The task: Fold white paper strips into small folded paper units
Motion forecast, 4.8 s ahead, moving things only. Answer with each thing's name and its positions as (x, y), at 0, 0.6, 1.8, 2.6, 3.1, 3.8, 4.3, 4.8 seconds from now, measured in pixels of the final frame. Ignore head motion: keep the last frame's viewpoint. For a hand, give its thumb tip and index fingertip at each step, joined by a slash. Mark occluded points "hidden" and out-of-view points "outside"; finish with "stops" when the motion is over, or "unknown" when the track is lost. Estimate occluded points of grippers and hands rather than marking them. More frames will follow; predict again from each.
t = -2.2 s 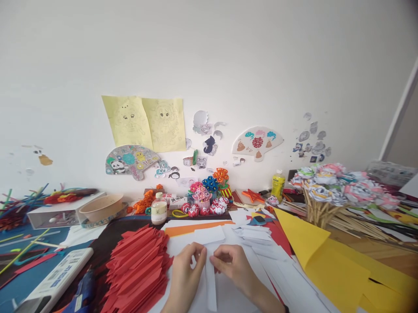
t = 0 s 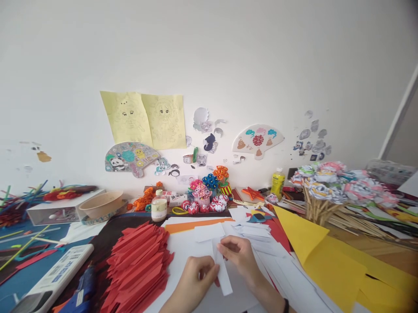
white paper strip: (222, 269) (222, 256) (224, 243) (217, 256) (214, 258) (215, 255) (214, 262) (214, 265)
left hand: (221, 265)/(221, 287) (221, 266)/(221, 287) (208, 259)/(206, 272) (211, 255)/(212, 263) (205, 255)/(207, 260) (212, 250)/(212, 252) (210, 252)/(212, 247) (206, 246)/(206, 253)
right hand: (218, 244)/(220, 249) (223, 235)/(224, 240) (232, 226)/(233, 236) (214, 253)/(214, 255) (218, 254)/(219, 257) (216, 251)/(216, 253) (216, 252)/(216, 254) unknown

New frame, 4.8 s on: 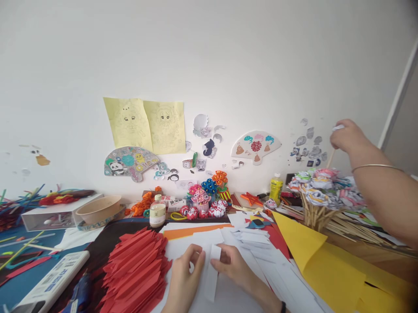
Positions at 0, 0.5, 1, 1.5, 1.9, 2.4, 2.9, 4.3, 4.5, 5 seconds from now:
white paper strip: (213, 272) (214, 277) (216, 276) (220, 276) (218, 275) (218, 280) (219, 282) (221, 278) (223, 275) (221, 278)
left hand: (205, 253)/(205, 260) (203, 255)/(202, 255) (202, 263)/(209, 254) (205, 260)/(212, 253) (207, 256)/(208, 260) (206, 257)/(207, 261) (206, 256)/(207, 262) (210, 257)/(208, 270) (211, 259)/(210, 275) (209, 261)/(206, 277)

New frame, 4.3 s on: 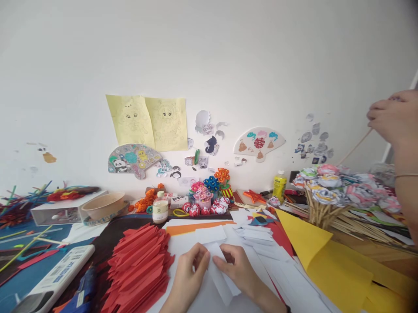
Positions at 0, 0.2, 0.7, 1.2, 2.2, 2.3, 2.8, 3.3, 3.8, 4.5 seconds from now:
white paper strip: (223, 273) (225, 270) (223, 273) (223, 278) (222, 287) (222, 287) (223, 278) (229, 265) (219, 251) (214, 241)
left hand: (212, 252)/(210, 265) (213, 255)/(212, 269) (211, 257)/(208, 272) (209, 252)/(209, 261) (208, 257)/(205, 270) (209, 257)/(204, 272) (209, 254)/(208, 267) (207, 264)/(209, 272) (207, 248)/(204, 255) (218, 257)/(216, 265)
right hand: (214, 256)/(229, 263) (217, 252)/(229, 261) (214, 256)/(224, 265) (214, 259)/(231, 264) (212, 268)/(228, 273) (212, 269)/(229, 273) (215, 260)/(231, 265) (220, 248)/(229, 257) (219, 248)/(220, 240) (216, 250)/(216, 259)

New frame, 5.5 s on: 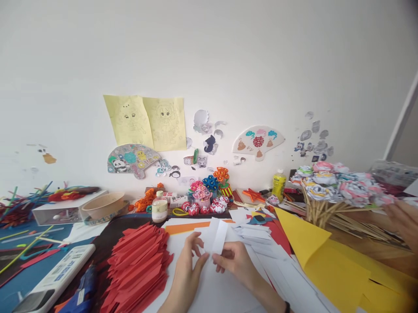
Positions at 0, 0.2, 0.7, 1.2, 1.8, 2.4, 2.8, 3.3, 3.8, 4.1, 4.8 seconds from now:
white paper strip: (216, 238) (216, 238) (217, 240) (217, 242) (218, 243) (219, 243) (219, 242) (219, 243) (220, 241) (220, 241) (220, 262)
left hand: (206, 251)/(204, 238) (209, 251)/(210, 257) (209, 252)/(207, 264) (207, 251)/(205, 266) (209, 252)/(207, 266) (210, 254)/(206, 267) (208, 252)/(205, 264) (206, 250)/(205, 265) (212, 256)/(209, 271) (212, 256)/(209, 271) (209, 253)/(207, 262)

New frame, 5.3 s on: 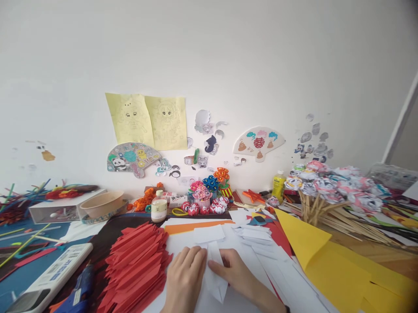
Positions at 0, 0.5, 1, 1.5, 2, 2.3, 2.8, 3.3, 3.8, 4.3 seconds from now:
white paper strip: (216, 274) (216, 270) (218, 274) (218, 272) (218, 271) (218, 270) (219, 268) (218, 266) (221, 268) (214, 242)
left hand: (202, 257)/(207, 254) (207, 250)/(205, 255) (212, 254)/(205, 261) (211, 255)/(204, 261) (207, 251)/(207, 258) (207, 250)/(208, 258) (209, 251)/(206, 264) (208, 255)/(206, 269) (207, 251)/(206, 259) (204, 245)/(199, 253)
right hand: (210, 261)/(212, 271) (209, 260)/(217, 271) (208, 262)/(224, 273) (211, 259)/(229, 268) (211, 261)/(228, 268) (211, 261)/(229, 266) (212, 257)/(228, 265) (213, 254)/(229, 262) (212, 258)/(228, 267) (226, 234)/(221, 227)

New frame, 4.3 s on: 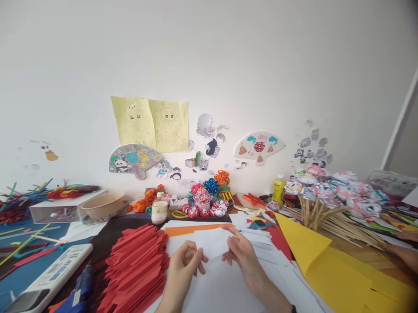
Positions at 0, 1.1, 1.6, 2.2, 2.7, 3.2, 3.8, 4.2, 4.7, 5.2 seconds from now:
white paper strip: (215, 244) (218, 242) (216, 242) (217, 244) (217, 244) (219, 245) (221, 244) (218, 245) (213, 256) (216, 267)
left hand: (205, 247)/(199, 255) (213, 265)/(212, 256) (207, 260)/(212, 262) (211, 255)/(208, 260) (210, 252)/(209, 264) (210, 252)/(209, 264) (213, 258)/(211, 274) (210, 256)/(205, 272) (203, 254)/(201, 265) (202, 266)/(204, 267)
right hand: (226, 237)/(221, 230) (219, 250)/(219, 263) (215, 256)/(217, 264) (213, 259)/(212, 262) (213, 260)/(211, 263) (215, 258)/(212, 265) (215, 255)/(217, 265) (219, 247)/(221, 258) (219, 252)/(222, 254) (219, 261)/(223, 266)

